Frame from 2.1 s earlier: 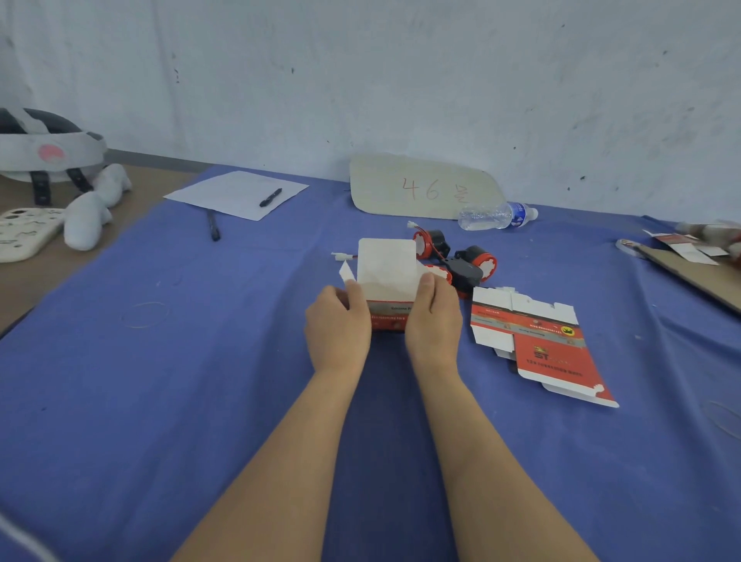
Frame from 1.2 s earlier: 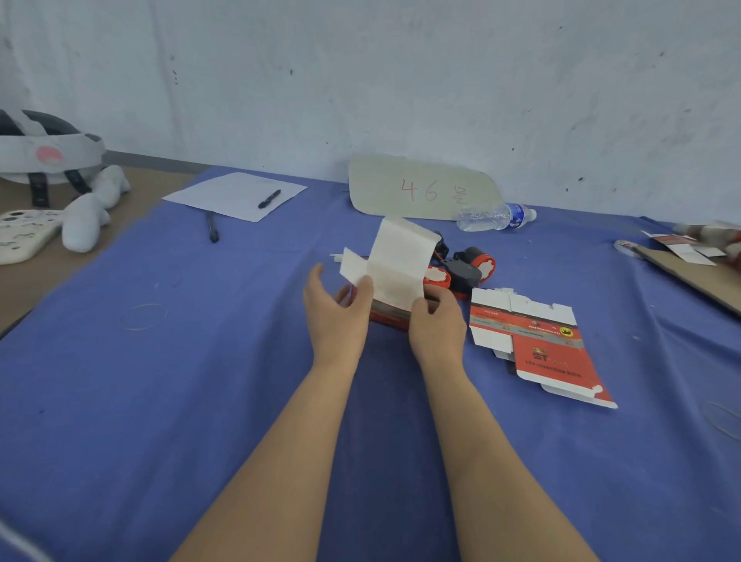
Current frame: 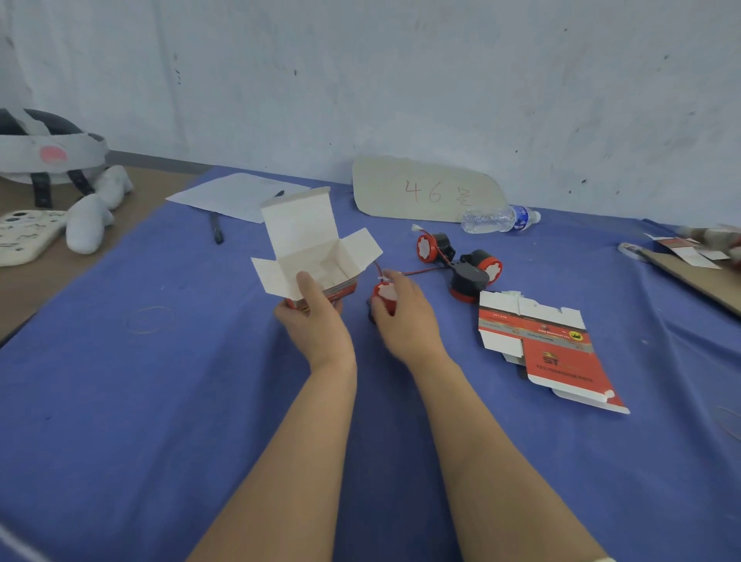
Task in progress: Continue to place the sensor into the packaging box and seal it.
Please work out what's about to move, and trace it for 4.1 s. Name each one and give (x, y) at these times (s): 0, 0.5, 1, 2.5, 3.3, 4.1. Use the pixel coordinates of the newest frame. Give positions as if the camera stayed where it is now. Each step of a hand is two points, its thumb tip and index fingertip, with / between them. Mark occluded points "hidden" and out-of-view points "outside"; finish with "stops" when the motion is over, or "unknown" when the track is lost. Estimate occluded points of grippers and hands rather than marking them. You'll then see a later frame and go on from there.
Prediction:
red and white packaging box: (315, 267) (295, 262) (396, 267) (395, 306) (379, 293) (388, 303)
red and black wired sensor: (386, 298) (356, 315) (383, 278) (382, 307) stops
left hand: (304, 274)/(302, 287) (287, 274)/(286, 291) (343, 270)/(371, 294) (394, 307)/(362, 279) (394, 305)/(364, 289) (390, 304)/(354, 279)
right hand: (377, 293)/(383, 272) (340, 337)/(360, 301) (368, 286)/(395, 251) (445, 257)/(445, 248) (385, 282)/(378, 274) (432, 290)/(420, 269)

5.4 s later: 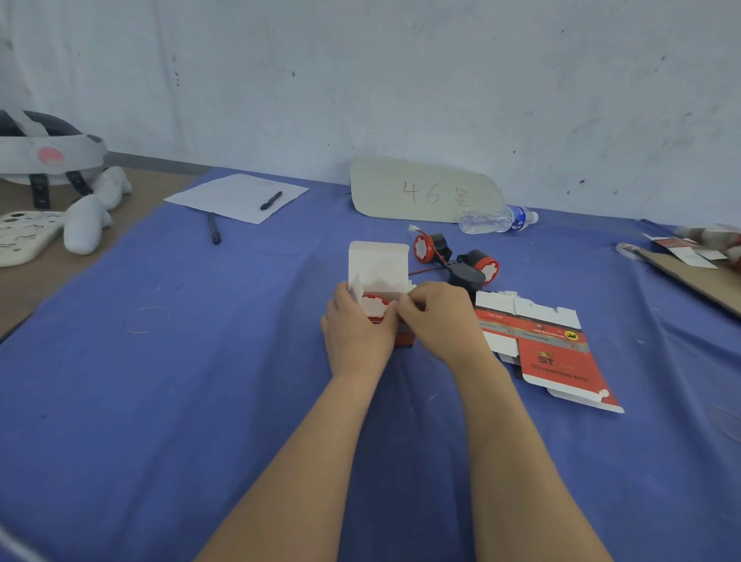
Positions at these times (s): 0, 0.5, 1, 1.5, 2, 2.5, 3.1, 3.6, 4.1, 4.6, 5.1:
red and white packaging box: (383, 299) (386, 299) (381, 297) (381, 296) (382, 296) (382, 301) (393, 304) (406, 304) (401, 303) stops
red and black wired sensor: (374, 307) (375, 308) (375, 308) (375, 308) (377, 307) (378, 301) (394, 306) (413, 311) (406, 310) stops
left hand: (396, 300)/(352, 284) (394, 303)/(353, 284) (398, 297)/(351, 281) (397, 300)/(351, 284) (394, 304)/(349, 282) (354, 279)/(374, 286) (379, 293)/(378, 289) (410, 306)/(382, 291) (402, 305)/(386, 292) (402, 306)/(386, 293) (403, 306)/(389, 297)
right hand: (403, 296)/(418, 322) (422, 284)/(429, 279) (408, 293)/(396, 287) (414, 297)/(401, 286) (418, 305)/(404, 304) (402, 284)/(408, 267) (422, 286)/(444, 277) (444, 289)/(440, 285) (409, 287)/(416, 304) (435, 305)/(429, 298) (426, 303)/(416, 297)

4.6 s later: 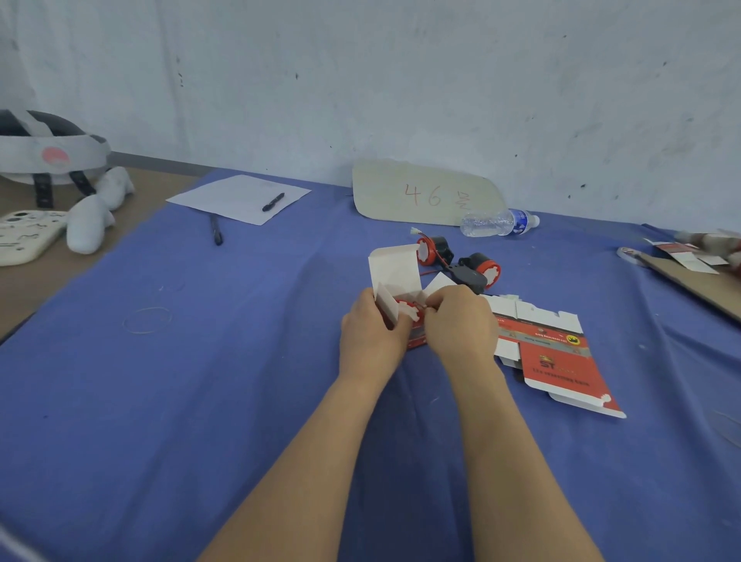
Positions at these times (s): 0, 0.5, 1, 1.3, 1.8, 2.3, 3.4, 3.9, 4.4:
left hand: (404, 309)/(388, 295) (405, 309)/(390, 300) (405, 309)/(387, 301) (403, 308)/(389, 297) (403, 309)/(387, 301) (403, 306)/(388, 297) (399, 306)/(372, 277) (386, 299)/(393, 298) (379, 302)/(370, 270)
right hand: (437, 308)/(431, 301) (427, 306)/(418, 300) (434, 308)/(420, 287) (436, 303)/(436, 294) (440, 308)/(427, 305) (446, 296)/(439, 294) (418, 309)/(438, 341) (419, 308)/(420, 326) (421, 301)/(418, 284)

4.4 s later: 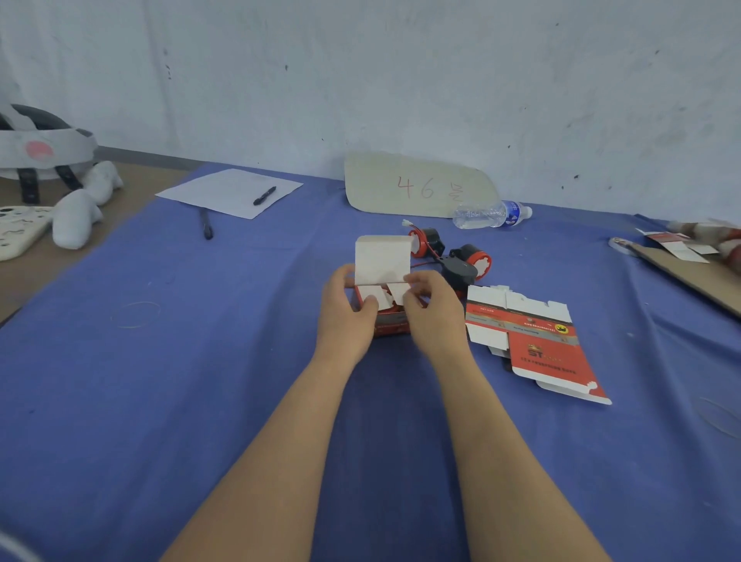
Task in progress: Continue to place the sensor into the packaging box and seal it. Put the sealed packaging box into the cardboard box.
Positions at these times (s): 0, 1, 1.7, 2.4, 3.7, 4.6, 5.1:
red and white packaging box: (529, 336) (529, 336) (529, 336) (529, 336) (529, 336) (520, 310) (393, 245)
left hand: (368, 294)/(359, 262) (388, 298)/(381, 279) (366, 295)/(380, 281) (378, 295)/(362, 269) outside (503, 309)/(477, 305) (372, 223)/(350, 249)
right hand: (410, 292)/(407, 275) (402, 295)/(403, 273) (412, 290)/(403, 283) (420, 296)/(411, 282) outside (559, 334)/(567, 312) (431, 260)/(445, 232)

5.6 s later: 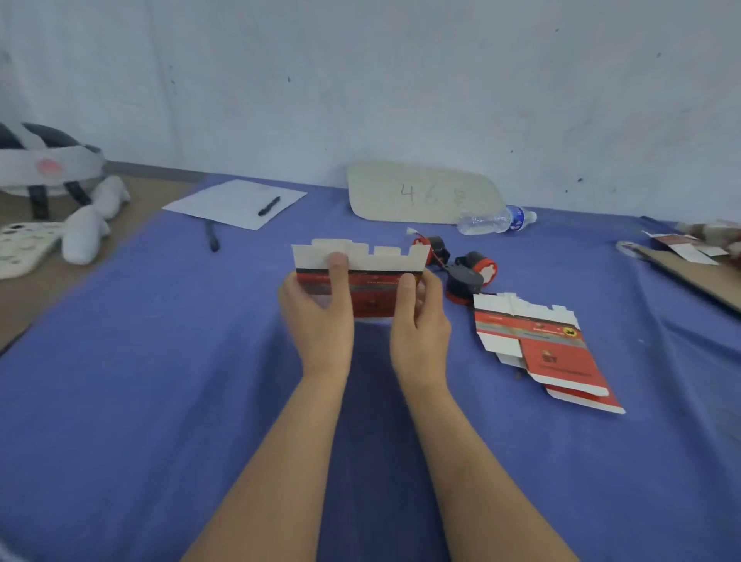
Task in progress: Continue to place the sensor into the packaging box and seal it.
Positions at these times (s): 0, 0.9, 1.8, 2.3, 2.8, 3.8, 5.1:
red and white packaging box: (362, 282) (385, 285) (395, 286) (383, 287) (378, 296) stops
left hand: (337, 253)/(328, 271) (364, 261)/(369, 258) (354, 296)/(366, 257) (349, 261)/(356, 244) (342, 300)/(358, 257) (353, 260)/(381, 270) (370, 263)/(374, 271)
right hand: (404, 277)/(399, 273) (397, 275)/(416, 247) (412, 294)/(406, 255) (404, 268)/(394, 240) (384, 290)/(370, 279) (410, 279)/(413, 251) (466, 270)/(426, 273)

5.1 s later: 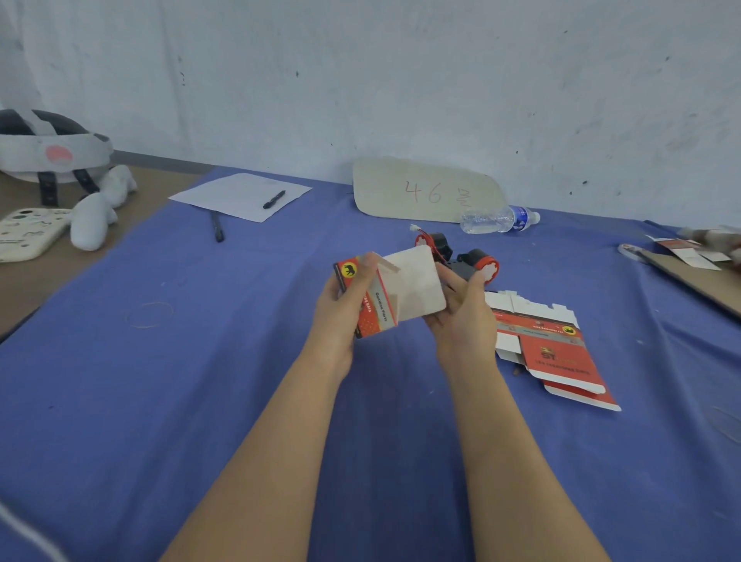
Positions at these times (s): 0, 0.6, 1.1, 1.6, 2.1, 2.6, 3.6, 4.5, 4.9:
red and white packaging box: (382, 293) (374, 297) (378, 296) (398, 288) (386, 308) (380, 276) (352, 193) (285, 271) (351, 286)
red and black wired sensor: (462, 271) (462, 271) (462, 271) (462, 271) (462, 271) (462, 271) hidden (366, 292) (433, 230)
left hand: (373, 255)/(378, 263) (345, 249)/(365, 267) (349, 248)/(403, 263) (379, 284)/(372, 280) (331, 299)/(325, 287) (369, 279)/(320, 254) (334, 205)/(343, 200) (254, 283)/(251, 270) (315, 286)/(318, 294)
right hand: (468, 265)/(428, 267) (439, 266)/(410, 288) (396, 297)/(403, 320) (409, 281)/(415, 279) (438, 306)/(432, 309) (431, 274)/(417, 282) (345, 269)/(348, 259) (360, 300)/(389, 274) (426, 228)/(469, 210)

